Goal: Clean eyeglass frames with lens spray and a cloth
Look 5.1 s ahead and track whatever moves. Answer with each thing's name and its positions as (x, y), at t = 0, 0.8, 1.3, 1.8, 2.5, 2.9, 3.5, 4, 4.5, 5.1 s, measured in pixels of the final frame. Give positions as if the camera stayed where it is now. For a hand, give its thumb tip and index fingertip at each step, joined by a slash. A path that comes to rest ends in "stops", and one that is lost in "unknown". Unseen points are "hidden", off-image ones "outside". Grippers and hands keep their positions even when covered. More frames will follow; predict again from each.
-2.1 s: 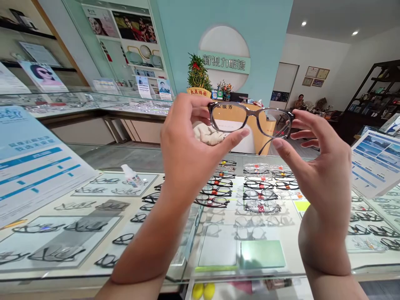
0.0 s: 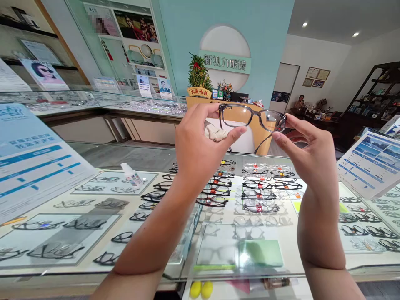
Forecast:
cream cleaning cloth: (216, 133) (214, 132) (215, 131) (215, 130) (212, 129) (211, 128) (206, 126) (216, 134) (216, 128) (221, 131)
dark-framed eyeglasses: (253, 118) (249, 117) (248, 119) (249, 118) (252, 115) (249, 111) (246, 107) (253, 115) (251, 115) (257, 120)
left hand: (244, 128)/(222, 109) (245, 131)/(221, 110) (253, 132)/(219, 110) (245, 131)/(218, 108) (243, 131)/(222, 107) (240, 126)/(217, 96) (240, 124)/(205, 87) (250, 135)/(207, 92) (246, 132)/(215, 96) (250, 137)/(224, 107)
right hand: (272, 134)/(277, 114) (268, 135)/(271, 117) (265, 136)/(264, 120) (267, 135)/(270, 115) (270, 131)/(277, 107) (263, 135)/(280, 95) (275, 127)/(285, 90) (290, 113)/(277, 102) (296, 113)/(285, 108) (297, 110)/(283, 115)

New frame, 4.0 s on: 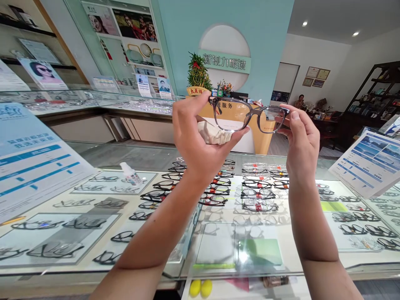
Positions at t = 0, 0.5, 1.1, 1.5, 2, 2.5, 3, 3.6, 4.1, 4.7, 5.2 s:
cream cleaning cloth: (214, 133) (215, 128) (219, 130) (220, 131) (216, 130) (212, 128) (213, 132) (216, 134) (224, 157) (225, 165) (211, 155)
dark-framed eyeglasses: (251, 115) (250, 115) (257, 120) (258, 120) (251, 117) (246, 114) (244, 113) (243, 113) (252, 136) (254, 134) (288, 187)
left hand: (248, 134)/(205, 92) (245, 131)/(213, 95) (249, 136)/(222, 106) (248, 134)/(223, 108) (241, 129)/(217, 106) (244, 128)/(212, 91) (249, 128)/(206, 80) (238, 121)/(204, 90) (239, 111)/(242, 124) (246, 117)/(253, 140) (234, 162)/(223, 150)
right hand: (288, 112)/(275, 102) (293, 112)/(283, 107) (294, 110)/(281, 114) (293, 109)/(285, 117) (283, 111)/(273, 121) (276, 113)/(265, 116) (274, 115)/(264, 116) (274, 114)/(263, 120) (249, 143)/(245, 112) (249, 142)/(247, 123) (286, 184)/(285, 180)

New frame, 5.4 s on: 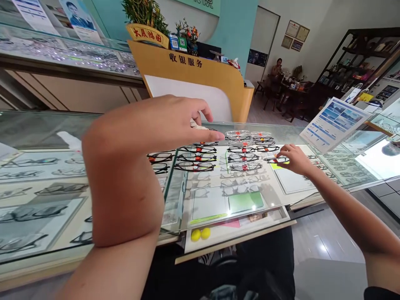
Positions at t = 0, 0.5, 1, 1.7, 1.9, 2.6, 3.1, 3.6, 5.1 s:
cream cleaning cloth: (196, 124) (193, 125) (192, 125) (190, 125) (181, 104) hidden (216, 75) hidden (209, 104)
clear-framed eyeglasses: (262, 135) (262, 135) (262, 135) (262, 135) (255, 112) (224, 43) (224, 54) (240, 61) (256, 65)
left hand: (221, 134)/(204, 123) (217, 134)/(201, 123) (217, 135)/(201, 124) (218, 136)/(203, 129) (215, 110)/(207, 117) (209, 62)/(199, 75) (236, 76)/(228, 81) (229, 74)/(233, 69) (227, 79)/(223, 88)
right hand: (277, 162)/(276, 158) (276, 168)/(275, 163) (274, 163)/(274, 160) (276, 147)/(271, 147) (266, 120)/(254, 113) (243, 88)/(227, 53) (231, 92)/(222, 75) (250, 64)/(234, 80) (253, 67)/(235, 78)

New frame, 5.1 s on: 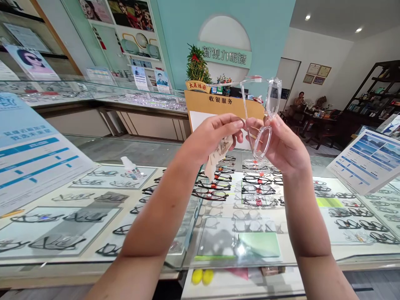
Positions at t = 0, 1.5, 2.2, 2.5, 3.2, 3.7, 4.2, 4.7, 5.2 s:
cream cleaning cloth: (217, 156) (186, 169) (113, 182) (93, 186) (109, 192) stops
clear-framed eyeglasses: (265, 119) (314, 99) (307, 102) (304, 105) (252, 152) (237, 165) (238, 169) (239, 167) (234, 172)
small white spray bottle: (131, 168) (131, 168) (131, 168) (120, 167) (204, 165) (206, 174) (204, 176) (205, 175) (213, 172)
left hand: (243, 123)/(240, 129) (198, 131)/(199, 124) (145, 164)/(126, 167) (134, 165)/(128, 166) (196, 135)/(214, 164) (201, 152)/(209, 178) (206, 154)/(211, 179) (210, 158)/(215, 178) (220, 165)/(214, 178)
right hand: (265, 116)/(250, 122) (322, 106)/(304, 110) (328, 110)/(313, 110) (319, 113)/(308, 115) (243, 158)/(246, 160) (232, 176)/(232, 175) (232, 178)/(232, 179) (232, 170)/(233, 172) (228, 179)/(232, 182)

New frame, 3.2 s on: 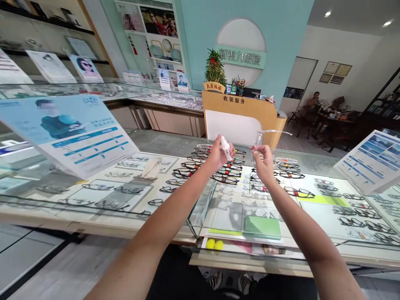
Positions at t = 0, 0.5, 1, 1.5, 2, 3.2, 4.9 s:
clear-framed eyeglasses: (260, 145) (247, 156) (247, 159) (248, 157) (244, 160) (257, 154) (257, 153)
small white spray bottle: (225, 148) (227, 152) (224, 155) (224, 155) (229, 154) (174, 140) (179, 149)
left hand: (217, 128)/(228, 153) (220, 141)/(224, 164) (224, 144)/(225, 165) (227, 146)/(228, 165) (234, 153)/(228, 165) (179, 144)/(176, 141) (163, 137)/(166, 139)
right hand: (253, 149)/(255, 151) (242, 164)/(243, 163) (242, 166)/(242, 166) (243, 158)/(244, 160) (239, 164)/(242, 168) (255, 154)/(259, 158) (253, 155)/(257, 159)

